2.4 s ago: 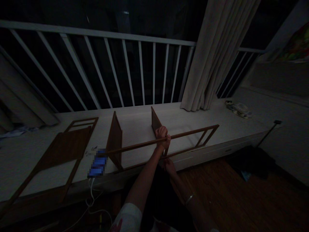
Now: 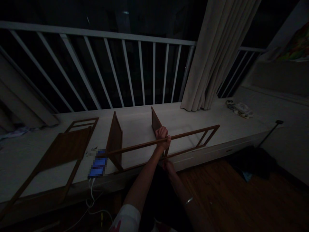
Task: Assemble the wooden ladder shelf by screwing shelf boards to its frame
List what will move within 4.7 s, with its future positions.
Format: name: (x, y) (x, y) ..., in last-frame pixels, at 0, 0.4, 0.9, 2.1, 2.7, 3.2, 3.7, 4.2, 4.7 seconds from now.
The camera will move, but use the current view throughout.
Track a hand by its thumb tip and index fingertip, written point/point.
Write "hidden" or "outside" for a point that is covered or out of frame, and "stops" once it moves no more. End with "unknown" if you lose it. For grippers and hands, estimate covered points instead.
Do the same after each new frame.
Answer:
right hand: (164, 161)/(163, 163) (162, 165)/(161, 160) (164, 167)/(166, 170) (165, 165)/(166, 169) (165, 164)/(167, 171) (165, 165)/(167, 171) (167, 164)/(166, 170) stops

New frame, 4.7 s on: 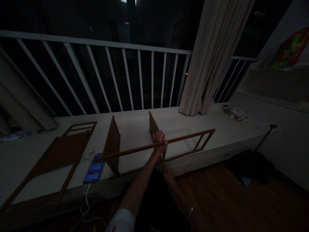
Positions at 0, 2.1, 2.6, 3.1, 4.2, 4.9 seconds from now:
wooden ladder frame with attached shelf: (151, 146) (152, 146) (153, 147) (153, 148) (150, 144) (147, 139)
small metal hex key: hidden hidden (188, 199) (191, 184) (152, 132) (149, 127)
left hand: (167, 139)/(166, 139) (167, 140)/(166, 139) (168, 142)/(167, 134) (170, 147)/(164, 132) (160, 165)/(159, 161) (156, 157)/(156, 153)

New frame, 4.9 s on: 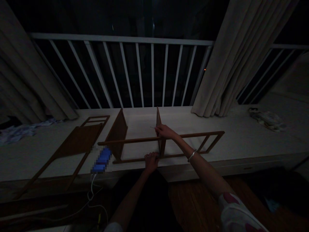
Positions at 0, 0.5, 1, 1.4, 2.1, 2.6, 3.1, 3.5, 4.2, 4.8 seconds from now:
wooden shelf board: (160, 130) (160, 129) (154, 129) (153, 130) (156, 130) stops
small metal hex key: (153, 128) (152, 128) (143, 131) (144, 128) (150, 127) (150, 129) (151, 130) hidden hidden (164, 170)
left hand: (158, 159)/(160, 154) (158, 160)/(159, 157) (157, 160)/(158, 158) (157, 161)/(157, 158) (157, 161)/(157, 159) (158, 162)/(158, 160) (154, 168)/(158, 164) (158, 142)/(164, 142) (160, 144)/(163, 143) (160, 145)/(163, 140)
right hand: (155, 128)/(157, 134) (154, 129)/(157, 135) (146, 131)/(150, 136) (147, 129)/(151, 134) (152, 128)/(157, 133) (153, 129)/(157, 134) (153, 129)/(156, 135) (154, 128)/(156, 133) (162, 119)/(159, 122) (166, 175)/(164, 175)

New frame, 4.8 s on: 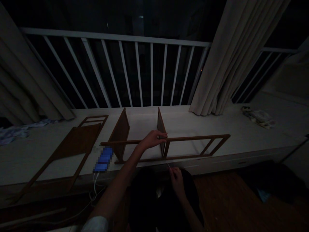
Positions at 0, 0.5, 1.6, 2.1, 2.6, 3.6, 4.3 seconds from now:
wooden ladder frame with attached shelf: (155, 140) (156, 141) (157, 141) (158, 143) (158, 143) (158, 143) (162, 143)
small metal hex key: (169, 166) (164, 166) (173, 168) (171, 174) (169, 180) hidden hidden
left hand: (166, 142)/(168, 137) (166, 142)/(168, 137) (167, 142)/(169, 137) (169, 143)/(171, 139) (169, 143)/(171, 139) (169, 143)/(171, 139) (172, 143)/(175, 139)
right hand: (171, 171)/(169, 171) (166, 168)/(164, 170) (175, 172)/(172, 172) (176, 174)/(174, 174) (173, 173)/(173, 169) (164, 181)/(161, 181) (171, 170)/(168, 170)

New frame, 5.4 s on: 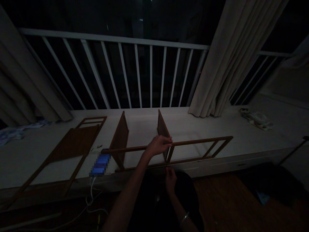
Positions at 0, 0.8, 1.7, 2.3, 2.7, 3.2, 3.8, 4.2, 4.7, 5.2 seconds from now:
wooden ladder frame with attached shelf: (160, 146) (159, 145) (160, 145) (160, 146) (160, 145) (160, 145) (159, 145) (155, 143) (150, 140) (150, 140)
left hand: (171, 146)/(174, 142) (172, 146)/(174, 142) (171, 146)/(173, 142) (171, 146)/(174, 141) (171, 146)/(175, 142) (171, 145)/(175, 141) (171, 147)/(176, 143) (166, 146)/(173, 143) (158, 141)/(162, 139) (159, 141)/(162, 138)
right hand: (168, 169)/(166, 169) (168, 170)/(167, 168) (167, 167)/(165, 168) (166, 168)/(166, 168) (167, 164)/(166, 167) (169, 171)/(168, 173) (185, 158)/(181, 152) (175, 134)/(169, 132) (159, 131)/(157, 131) (160, 131)/(157, 133)

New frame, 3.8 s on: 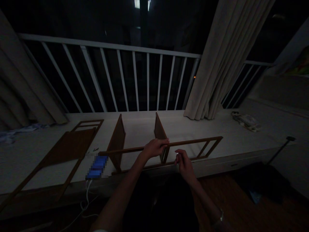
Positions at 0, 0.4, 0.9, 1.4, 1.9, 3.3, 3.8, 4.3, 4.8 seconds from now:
wooden ladder frame with attached shelf: (155, 147) (152, 145) (147, 142) stops
wooden shelf board: (160, 133) (158, 133) (155, 132) (156, 132) (156, 132) (150, 131) (149, 131) (152, 131) (154, 132)
left hand: (167, 147)/(171, 143) (161, 146)/(168, 144) (154, 142)/(158, 140) (155, 142)/(158, 139) (155, 141)/(156, 142) unknown
right hand: (179, 157)/(176, 152) (170, 135)/(165, 133) (156, 132)/(154, 132) (157, 133)/(154, 134) (155, 134)/(154, 134) (152, 133)/(152, 135) (151, 133)/(151, 135) (152, 134)/(152, 135) (154, 133)/(153, 135)

